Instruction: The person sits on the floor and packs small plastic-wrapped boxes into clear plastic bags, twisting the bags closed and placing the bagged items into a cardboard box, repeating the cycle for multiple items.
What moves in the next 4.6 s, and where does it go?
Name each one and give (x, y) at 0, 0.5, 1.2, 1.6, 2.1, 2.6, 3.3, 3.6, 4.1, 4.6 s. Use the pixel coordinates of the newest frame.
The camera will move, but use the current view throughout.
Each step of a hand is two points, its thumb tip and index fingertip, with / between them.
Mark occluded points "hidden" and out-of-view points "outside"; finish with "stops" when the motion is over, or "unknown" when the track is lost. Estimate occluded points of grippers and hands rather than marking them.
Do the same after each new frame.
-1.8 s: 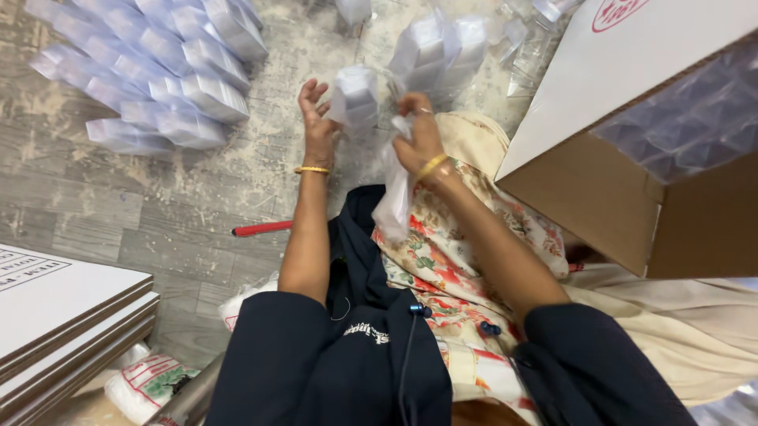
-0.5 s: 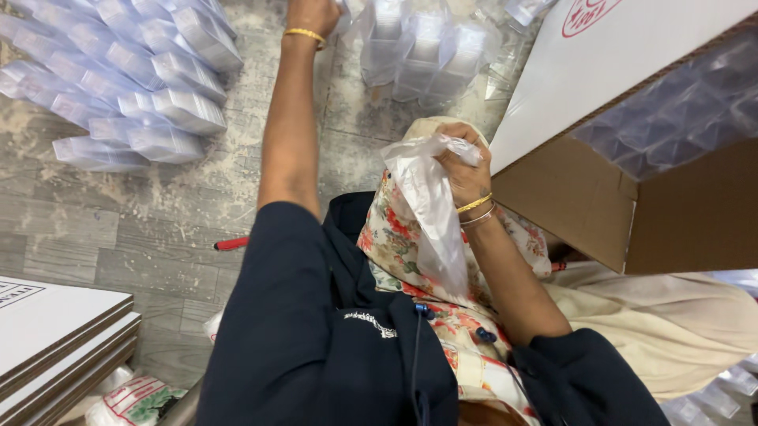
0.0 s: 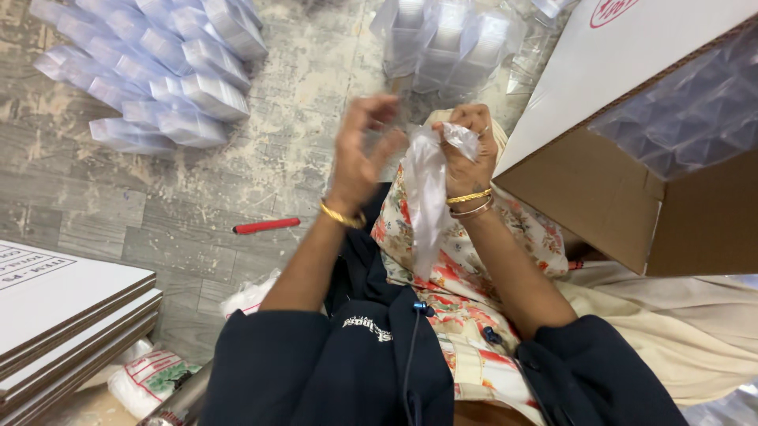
bunch of clear plastic bags: (426, 189) (427, 195) (433, 190) (431, 202) (426, 219) (401, 168) (445, 186) (449, 188) stops
stack of clear plastic boxes: (368, 42) (358, 126) stops
stack of clear plastic boxes: (216, 96) (216, 96) (216, 96) (216, 96) (216, 96) (216, 96) (167, 86) (165, 88) (281, 113) (322, 100)
left hand: (406, 135)/(393, 106) (422, 132)/(419, 130) (421, 128)/(415, 132) (437, 145)/(427, 128) (361, 138)/(357, 135) (347, 100)/(349, 98) (224, 59)/(174, 35) (211, 79)/(175, 56) (308, 120)/(265, 96) (352, 127)/(335, 98)
right hand: (434, 127)/(451, 135) (439, 118)/(446, 126) (442, 123)/(472, 118) (448, 117)/(448, 116) (435, 125)/(439, 141) (385, 114)/(391, 106) (436, 129)/(438, 126) (448, 128)/(448, 125) (448, 123)/(453, 122) (464, 127)/(464, 115)

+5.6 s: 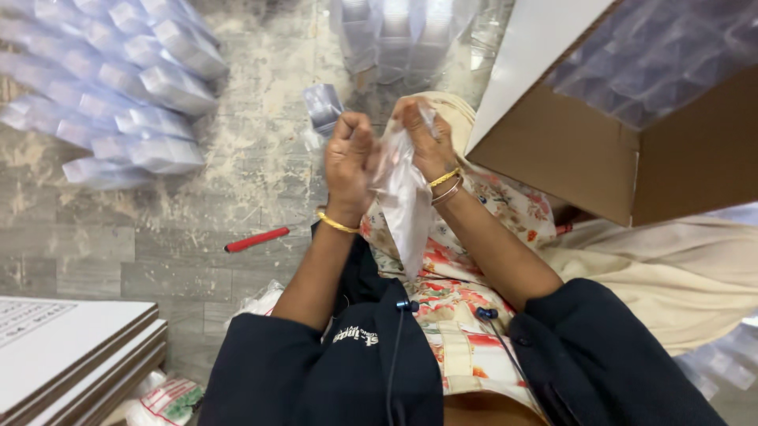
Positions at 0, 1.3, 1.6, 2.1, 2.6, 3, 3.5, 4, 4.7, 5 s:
bunch of clear plastic bags: (405, 195) (392, 172) (396, 172) (398, 172) (435, 162) (422, 161) (414, 164) (415, 165) (399, 204) (406, 176)
stack of clear plastic boxes: (326, 128) (326, 128) (327, 133) (334, 112) (369, 63) stops
stack of clear plastic boxes: (322, 104) (322, 104) (325, 109) (335, 85) (366, 32) stops
stack of clear plastic boxes: (166, 155) (166, 155) (166, 155) (166, 155) (166, 155) (163, 147) (204, 139) (304, 148) stops
left hand: (361, 129)/(367, 131) (308, 129)/(295, 114) (314, 119)/(307, 112) (366, 114)/(331, 74) (323, 85)/(302, 39) (193, 133)/(150, 113) (226, 132)/(181, 115) (374, 124)/(359, 97) (367, 154)/(370, 149) (309, 122)/(296, 116)
right hand: (411, 105)/(400, 122) (347, 96)/(356, 110) (357, 114)/(361, 99) (395, 117)/(392, 72) (431, 103)/(439, 108) (415, 109)/(421, 105) (410, 103)/(418, 102) (418, 90)/(427, 98) (410, 107)/(399, 117) (360, 108)/(363, 104)

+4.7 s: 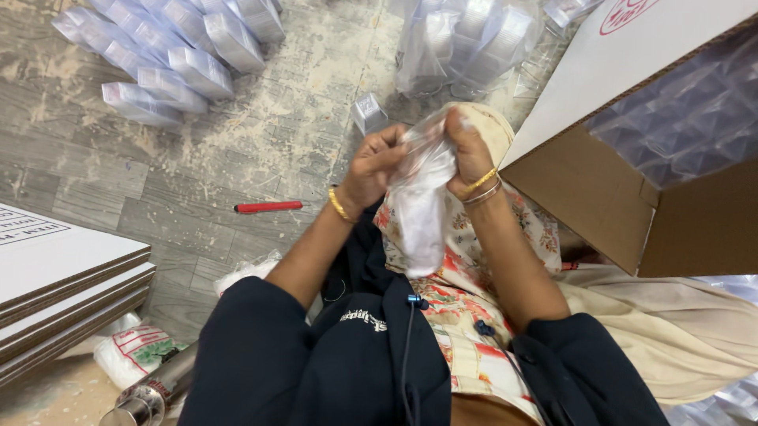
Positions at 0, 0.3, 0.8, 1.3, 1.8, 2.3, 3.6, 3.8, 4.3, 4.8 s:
bunch of clear plastic bags: (420, 207) (427, 185) (407, 178) (427, 186) (443, 181) (437, 183) (431, 208) (427, 202) (421, 181) (415, 178)
stack of clear plastic boxes: (368, 114) (368, 114) (368, 114) (368, 114) (368, 114) (368, 114) (368, 114) (368, 114) (369, 128) (369, 135)
stack of clear plastic boxes: (233, 41) (233, 41) (233, 41) (250, 49) (309, 83) (356, 111) (362, 103) (362, 103) (362, 103) (362, 111)
left hand: (405, 151)/(408, 147) (348, 110)/(338, 101) (332, 111)/(313, 85) (268, 44)/(225, 23) (335, 96)/(289, 68) (367, 129)/(335, 78) (447, 137)/(433, 135) (407, 122)/(410, 129) (348, 88)/(345, 77) (333, 113)/(336, 99)
right hand: (453, 118)/(439, 125) (400, 108)/(404, 106) (395, 115)/(394, 102) (432, 123)/(429, 119) (448, 128)/(461, 124) (449, 125)/(459, 121) (456, 114)/(450, 122) (450, 114)/(437, 119) (390, 86)/(398, 90) (387, 110)/(394, 112)

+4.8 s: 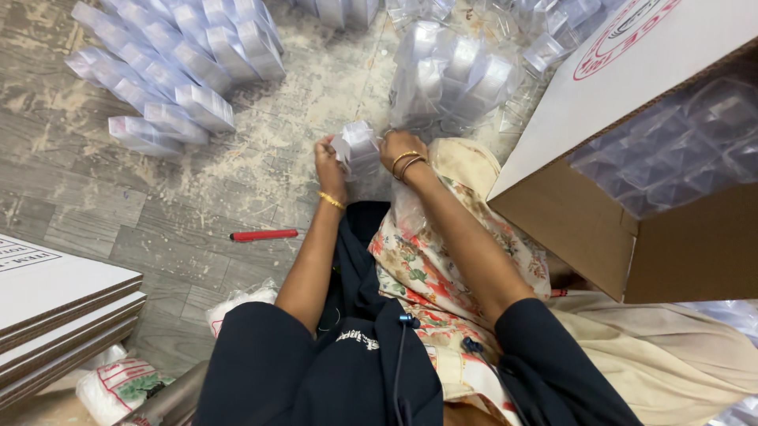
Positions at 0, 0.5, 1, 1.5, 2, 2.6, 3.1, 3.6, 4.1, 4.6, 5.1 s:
bunch of clear plastic bags: (409, 207) (423, 220) (428, 199) (426, 208) (422, 203) (420, 209) (417, 216) (413, 232) (380, 213) (387, 192) (412, 214)
stack of clear plastic boxes: (365, 166) (372, 99) (389, 85) stops
stack of clear plastic boxes: (359, 144) (370, 71) (391, 58) stops
stack of clear plastic boxes: (229, 53) (229, 53) (229, 53) (226, 53) (337, 134) (342, 150) stops
stack of clear plastic boxes: (205, 108) (205, 108) (205, 108) (205, 108) (205, 108) (205, 108) (205, 108) (205, 108) (205, 108) (207, 108) (271, 130)
left hand: (330, 144)/(333, 132) (385, 110)/(358, 68) (304, 76)/(265, 37) (229, 54)/(222, 26) (359, 137)/(347, 112) (398, 150)/(396, 152) (411, 157)/(407, 157) (343, 160)/(333, 148) (326, 147)/(319, 142) (210, 96)/(174, 83) (282, 131)/(243, 105)
right hand: (382, 142)/(389, 144) (417, 168)/(422, 152) (414, 157)/(416, 158) (411, 161)/(415, 156) (416, 152)/(425, 148) (420, 146)/(434, 146) (426, 143)/(423, 149) (392, 161)/(404, 163) (366, 156)/(367, 151) (399, 152)/(403, 138) (416, 163)/(424, 140)

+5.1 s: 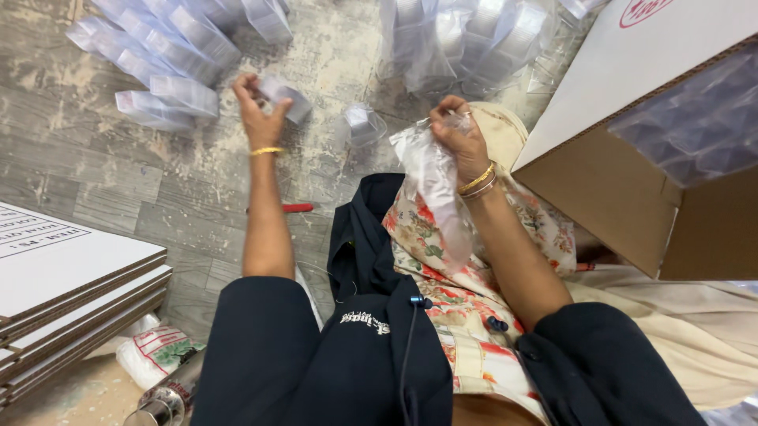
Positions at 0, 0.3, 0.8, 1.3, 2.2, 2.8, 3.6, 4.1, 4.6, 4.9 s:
bunch of clear plastic bags: (431, 183) (450, 174) (434, 179) (429, 189) (402, 155) (412, 195) (424, 245) (403, 241) (411, 239) (423, 245)
stack of clear plastic boxes: (405, 43) (405, 43) (405, 43) (405, 43) (405, 43) (405, 43) (405, 43) (405, 43) (405, 43) (391, 33)
stack of clear plastic boxes: (360, 124) (360, 124) (360, 124) (360, 124) (360, 124) (391, 131) (704, 173) hidden hidden hidden
stack of clear plastic boxes: (282, 97) (310, 97) (358, 115) (352, 99) (352, 99) (362, 111) (684, 89) hidden hidden hidden
left hand: (294, 97)/(252, 70) (326, 105)/(288, 78) (364, 136)/(336, 97) (426, 141)/(409, 123) (322, 81)/(319, 75) (384, 134)/(368, 104) (628, 144)/(622, 94) unknown
right hand: (436, 128)/(444, 102) (441, 126)/(447, 110) (440, 116)/(442, 130) (433, 113)/(434, 120) (365, 82)/(381, 92) (385, 117)/(391, 112) (430, 211)/(427, 200) (404, 203)/(408, 204) (413, 202)/(412, 198) (423, 202)/(422, 205)

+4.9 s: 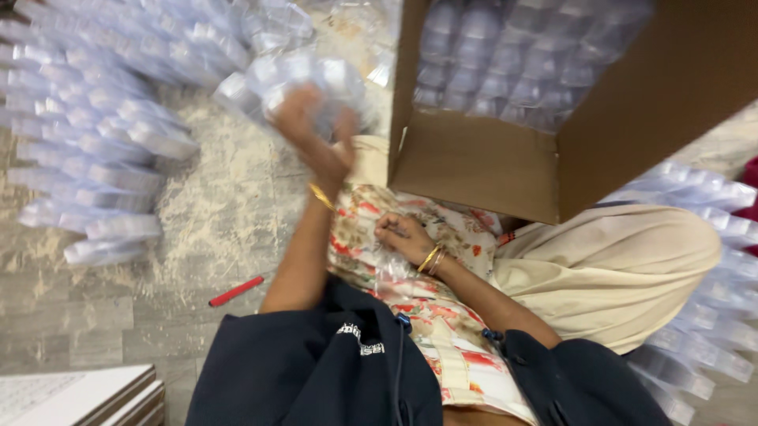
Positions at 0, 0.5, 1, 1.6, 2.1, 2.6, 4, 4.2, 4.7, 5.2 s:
bunch of clear plastic bags: (393, 272) (417, 266) (422, 270) (411, 271) (402, 269) (399, 267) (414, 268) (410, 273) (413, 270) (415, 268)
stack of clear plastic boxes: (301, 126) (301, 126) (301, 126) (301, 126) (301, 126) (301, 126) (326, 136) (307, 165) (494, 230) hidden
stack of clear plastic boxes: (285, 104) (285, 104) (285, 104) (285, 104) (285, 104) (285, 104) (321, 111) (296, 143) (520, 117) hidden
stack of clear plastic boxes: (266, 108) (276, 104) (290, 143) (331, 198) (483, 88) hidden hidden hidden hidden hidden
stack of clear plastic boxes: (237, 92) (261, 87) (271, 124) (291, 217) (490, 27) hidden hidden hidden hidden hidden
left hand: (343, 111)/(308, 94) (285, 107)/(253, 61) (319, 152)/(296, 131) (353, 205)/(335, 178) (500, 79)/(466, 39) (506, 26)/outside (337, 138)/(302, 120) (330, 163)/(308, 143) (471, 248)/(485, 220) (481, 85)/(482, 58)
right hand: (377, 233)/(378, 236) (400, 228)/(402, 231) (404, 228)/(406, 232) (395, 230)/(395, 231) (389, 230)/(393, 236) (386, 229)/(387, 235) (396, 227)/(397, 230) (392, 232)/(393, 235) (397, 233)/(400, 232) (401, 230)/(404, 236)

